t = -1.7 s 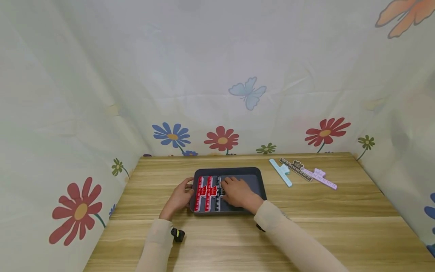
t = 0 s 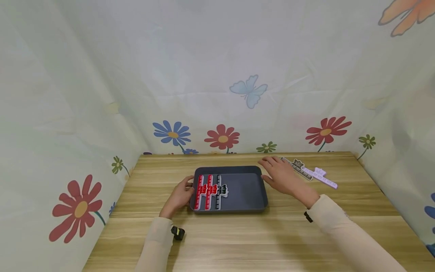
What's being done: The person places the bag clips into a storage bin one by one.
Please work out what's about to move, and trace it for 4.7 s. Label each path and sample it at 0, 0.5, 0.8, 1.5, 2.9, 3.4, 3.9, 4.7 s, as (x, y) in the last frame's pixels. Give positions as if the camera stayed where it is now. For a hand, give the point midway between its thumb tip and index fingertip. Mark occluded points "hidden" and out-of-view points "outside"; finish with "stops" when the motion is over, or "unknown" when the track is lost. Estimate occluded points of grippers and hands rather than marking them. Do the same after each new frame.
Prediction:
right hand: (255, 168) (267, 163) (270, 162) (275, 166) (277, 166) (278, 168) stops

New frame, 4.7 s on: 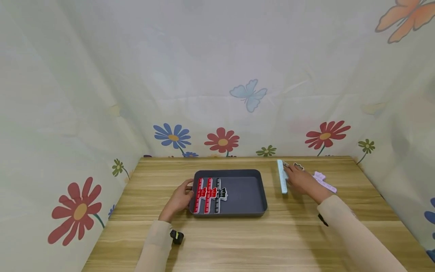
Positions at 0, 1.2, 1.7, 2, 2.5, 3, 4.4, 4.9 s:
light blue bag clip: (283, 176) (275, 179) (267, 182) (260, 184) (247, 186) (238, 191) (227, 195) (226, 195)
right hand: (279, 172) (273, 176) (265, 179) (258, 180) (246, 183) (236, 187) (225, 194) (225, 193)

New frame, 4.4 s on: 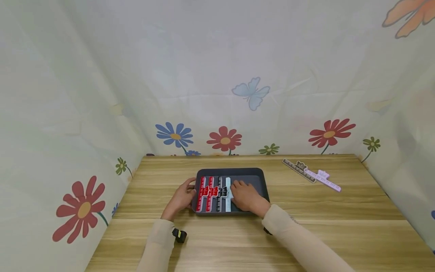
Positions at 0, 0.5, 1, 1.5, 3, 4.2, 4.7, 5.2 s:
lilac bag clip: (323, 179) (323, 179) (323, 179) (323, 179) hidden (316, 177) (319, 184) (315, 185)
right hand: (228, 192) (227, 192) (230, 188) (242, 181) (288, 163) (310, 173) (310, 176) (309, 180)

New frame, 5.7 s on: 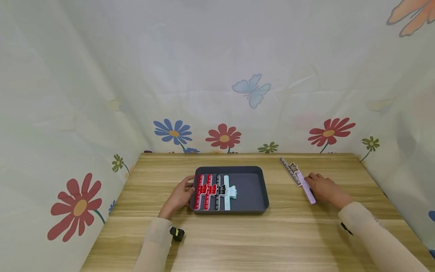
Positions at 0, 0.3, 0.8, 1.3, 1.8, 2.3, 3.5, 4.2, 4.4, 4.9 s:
lilac bag clip: (307, 187) (304, 188) (302, 191) (297, 190) (289, 186) (281, 184) (255, 185) (246, 188) (245, 188) (239, 192)
right hand: (302, 182) (299, 184) (298, 186) (294, 187) (286, 183) (278, 181) (252, 182) (244, 186) (243, 186) (238, 188)

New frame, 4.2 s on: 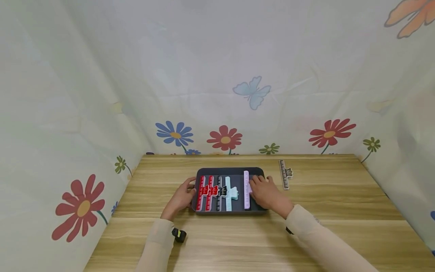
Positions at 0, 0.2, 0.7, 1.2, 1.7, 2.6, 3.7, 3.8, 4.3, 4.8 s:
lilac bag clip: (247, 189) (246, 189) (241, 193) stops
right hand: (245, 186) (244, 187) (239, 189) (235, 191) (236, 190) (245, 180) (275, 171) (276, 171) (278, 169) (281, 170)

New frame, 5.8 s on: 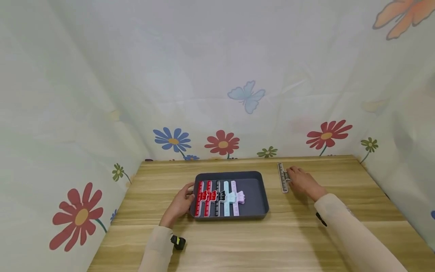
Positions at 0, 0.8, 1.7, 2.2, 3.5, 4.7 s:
dark translucent bag clip: (283, 178) (283, 178) (283, 178) (282, 180) (273, 179) (257, 188)
right hand: (281, 174) (280, 174) (280, 175) (279, 176) (270, 176) (254, 183)

